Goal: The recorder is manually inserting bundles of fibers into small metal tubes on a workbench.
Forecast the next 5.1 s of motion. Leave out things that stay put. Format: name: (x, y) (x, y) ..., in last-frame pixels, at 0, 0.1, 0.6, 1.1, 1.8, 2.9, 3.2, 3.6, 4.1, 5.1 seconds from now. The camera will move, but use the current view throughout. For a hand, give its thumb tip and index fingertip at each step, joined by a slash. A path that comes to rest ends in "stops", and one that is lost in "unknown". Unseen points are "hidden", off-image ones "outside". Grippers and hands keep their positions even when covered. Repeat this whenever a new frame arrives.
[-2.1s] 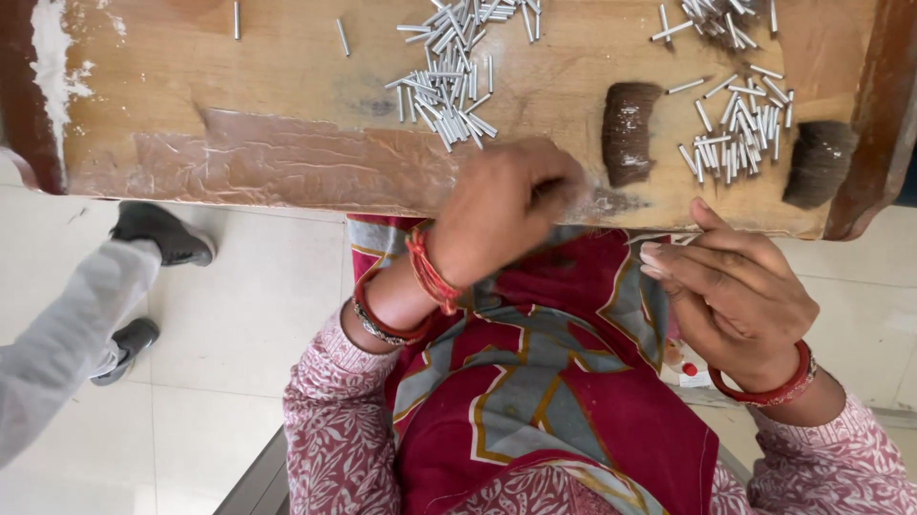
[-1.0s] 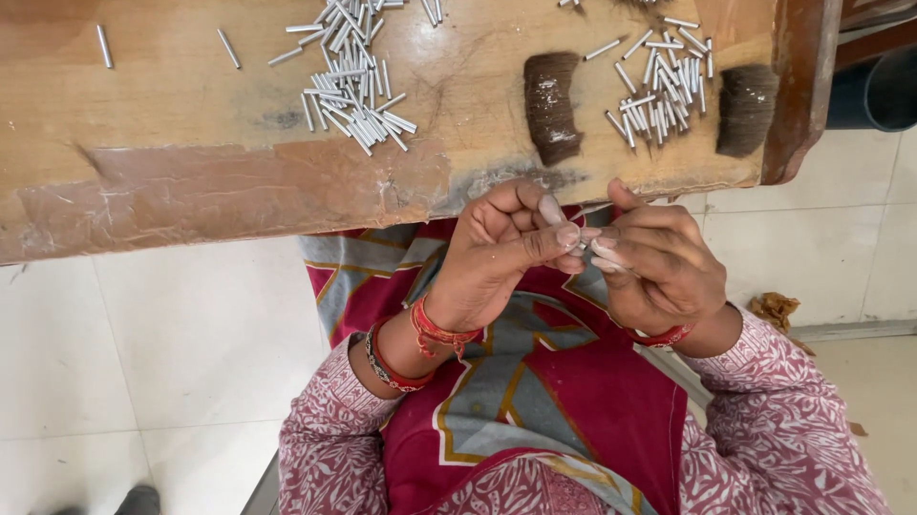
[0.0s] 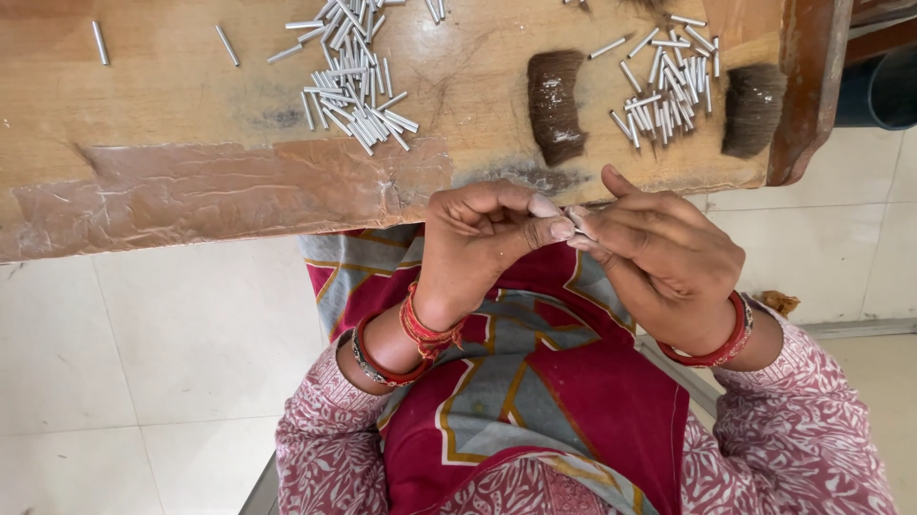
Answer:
brown fiber bundle: (555, 106) (555, 106) (555, 106) (557, 113) (562, 125) (547, 103) stops
left hand: (552, 225)/(547, 212) (554, 230)/(549, 217) (555, 236)/(548, 219) (551, 132)/(549, 75) (563, 162)/(580, 76) (519, 171)/(502, 116) (554, 228)/(544, 203) (565, 232)/(557, 233) (566, 239)/(569, 242) (523, 185)/(536, 147)
right hand: (591, 233)/(584, 210) (573, 251)/(591, 195) (599, 249)/(594, 222) (650, 159)/(641, 130) (589, 197)/(580, 180) (587, 217)/(573, 195) (577, 236)/(575, 214) (582, 246)/(584, 210) (610, 241)/(588, 225) (598, 231)/(588, 220)

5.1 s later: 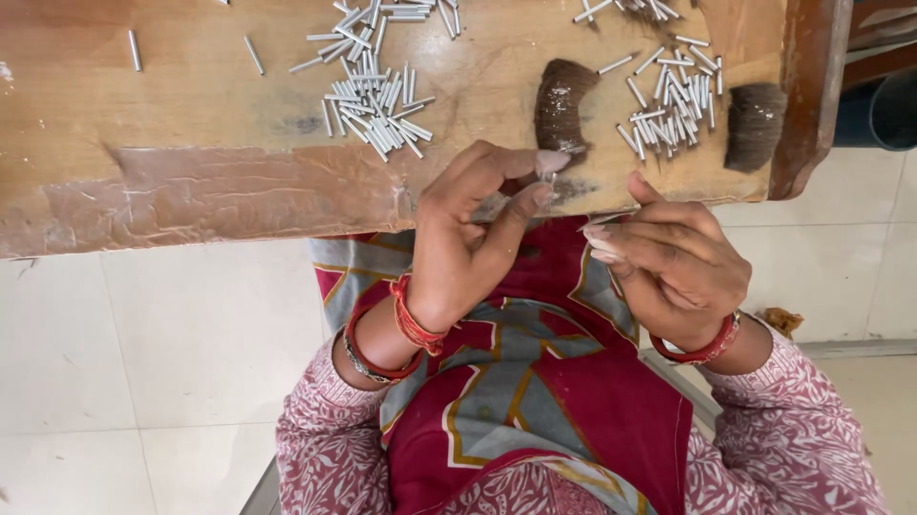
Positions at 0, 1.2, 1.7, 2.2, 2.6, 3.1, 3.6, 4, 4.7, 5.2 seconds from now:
brown fiber bundle: (560, 110) (560, 110) (560, 110) (560, 110) (560, 110) (560, 110) (560, 110) (580, 116) (593, 151) (580, 156)
small silver metal tube: (552, 180) (588, 259) (584, 238) (590, 244) (590, 247) (591, 255) (624, 182) hidden hidden hidden
left hand: (540, 192)/(555, 156) (569, 244)/(571, 232) (561, 228)/(559, 215) (564, 242)/(559, 226) (565, 244)/(559, 228) (571, 251)/(564, 240) (555, 189)/(563, 157) (569, 153)/(538, 71) (563, 226)/(548, 138) (578, 183)/(596, 113)
right hand: (610, 240)/(601, 229) (599, 265)/(607, 246) (601, 244)/(595, 224) (597, 263)/(611, 210) (610, 257)/(608, 230) (607, 253)/(599, 237) (651, 198)/(643, 184) (581, 182)/(588, 56) (654, 237)/(648, 117) (636, 221)/(595, 210)

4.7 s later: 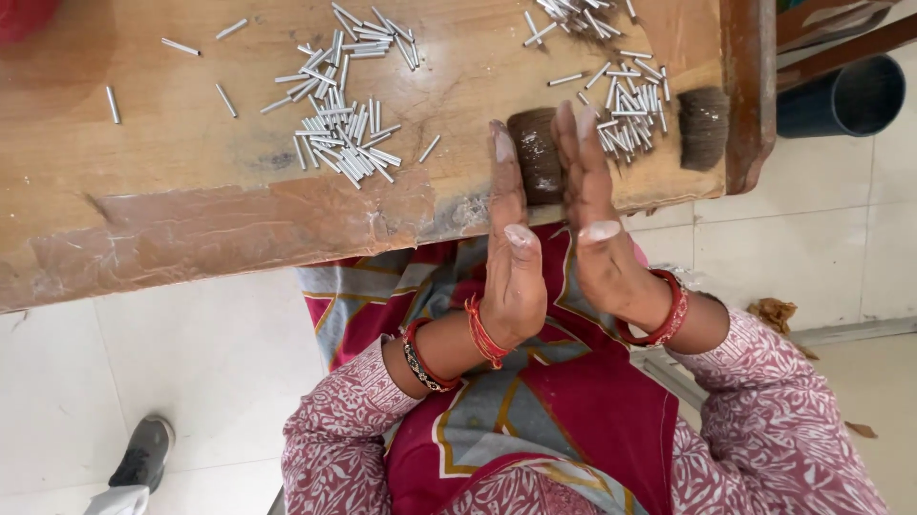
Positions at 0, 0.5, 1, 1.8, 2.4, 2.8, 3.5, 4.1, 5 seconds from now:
brown fiber bundle: (537, 154) (535, 159) (532, 150) (541, 160) (520, 125) stops
small silver metal tube: (428, 149) (428, 149) (428, 149) (428, 149) (428, 149) (428, 149) (428, 149) (538, 234) (549, 235)
left hand: (517, 229)/(499, 145) (537, 185)/(546, 117) (532, 185)/(538, 82) (536, 174)/(558, 75) (499, 207)/(488, 184) (522, 248)/(524, 239) (478, 194)/(479, 184) (535, 240)/(542, 215) (531, 229)/(520, 217)
right hand: (604, 232)/(592, 117) (600, 217)/(558, 210) (560, 222)/(557, 212) (567, 224)/(560, 216) (550, 234)/(548, 218) (567, 259)/(560, 237) (586, 242)/(564, 230) (587, 251)/(577, 245) (566, 236)/(559, 220)

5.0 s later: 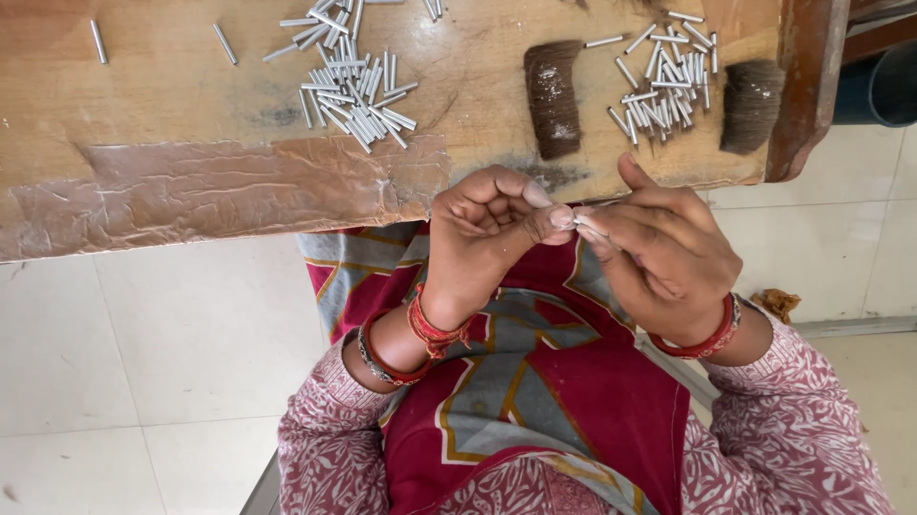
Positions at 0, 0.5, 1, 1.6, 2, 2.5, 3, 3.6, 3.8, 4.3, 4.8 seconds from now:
brown fiber bundle: (552, 99) (552, 99) (552, 99) (554, 109) (561, 126) (569, 134) (559, 116) (548, 98) stops
left hand: (553, 215)/(542, 201) (555, 223)/(550, 207) (565, 232)/(553, 218) (540, 137)/(562, 69) (559, 163)/(575, 83) (560, 161)/(578, 63) (565, 148)/(576, 63) (554, 228)/(547, 206) (547, 228)/(549, 216) (565, 242)/(571, 244) (391, 87)/(390, 84)
right hand: (591, 225)/(587, 208) (594, 228)/(592, 208) (598, 242)/(591, 213) (624, 189)/(581, 181) (617, 191)/(585, 186) (592, 189)/(589, 189) (587, 203)/(589, 190) (577, 231)/(576, 211) (582, 241)/(581, 225) (602, 241)/(583, 224) (602, 227)/(591, 210)

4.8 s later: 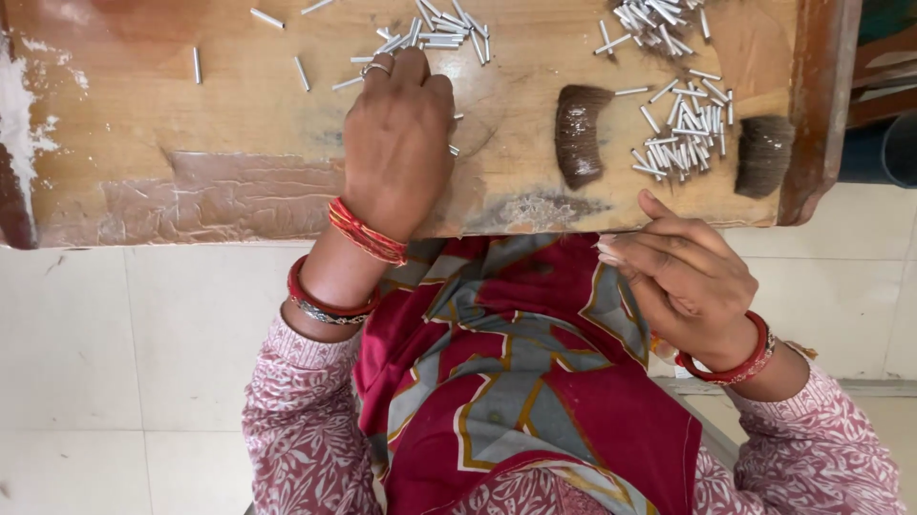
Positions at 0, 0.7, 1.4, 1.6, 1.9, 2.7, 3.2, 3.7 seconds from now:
left hand: (435, 113)/(435, 111) (576, 248)/(577, 235) (570, 237)/(565, 223) (573, 241)/(570, 229) (574, 246)/(569, 230) (574, 252)/(574, 242) stops
right hand: (620, 251)/(611, 234) (622, 269)/(619, 260) (608, 249)/(603, 229) (617, 254)/(612, 234) (598, 266)/(616, 218) (613, 262)/(619, 224) (623, 267)/(614, 245) (614, 262)/(607, 246)

